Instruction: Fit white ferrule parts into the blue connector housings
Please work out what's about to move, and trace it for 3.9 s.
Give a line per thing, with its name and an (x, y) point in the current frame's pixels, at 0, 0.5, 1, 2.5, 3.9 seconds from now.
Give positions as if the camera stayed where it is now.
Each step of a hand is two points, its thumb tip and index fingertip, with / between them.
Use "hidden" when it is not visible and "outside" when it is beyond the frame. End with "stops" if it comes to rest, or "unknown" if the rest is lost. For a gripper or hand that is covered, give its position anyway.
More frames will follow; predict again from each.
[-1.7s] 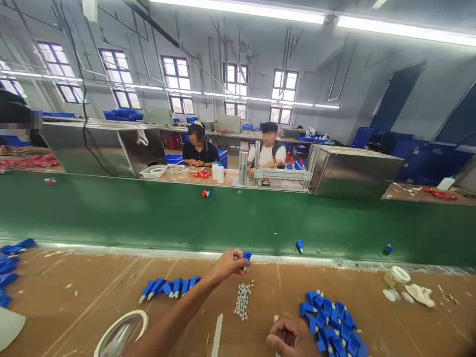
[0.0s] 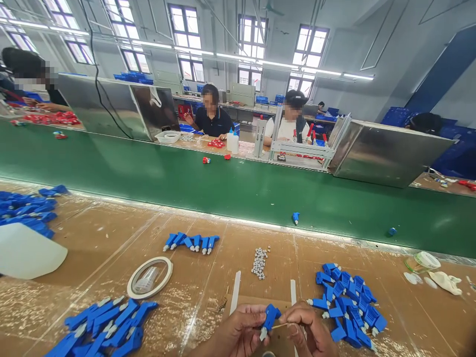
blue connector housing with white tip: (270, 318) (269, 317) (268, 320) hidden (244, 291)
blue connector housing with white tip: (296, 217) (296, 217) (296, 217) (305, 266) hidden
right hand: (292, 326)/(284, 327) (284, 330)/(275, 333) (282, 334)/(274, 337) (303, 268)/(298, 265) (266, 244)/(271, 248)

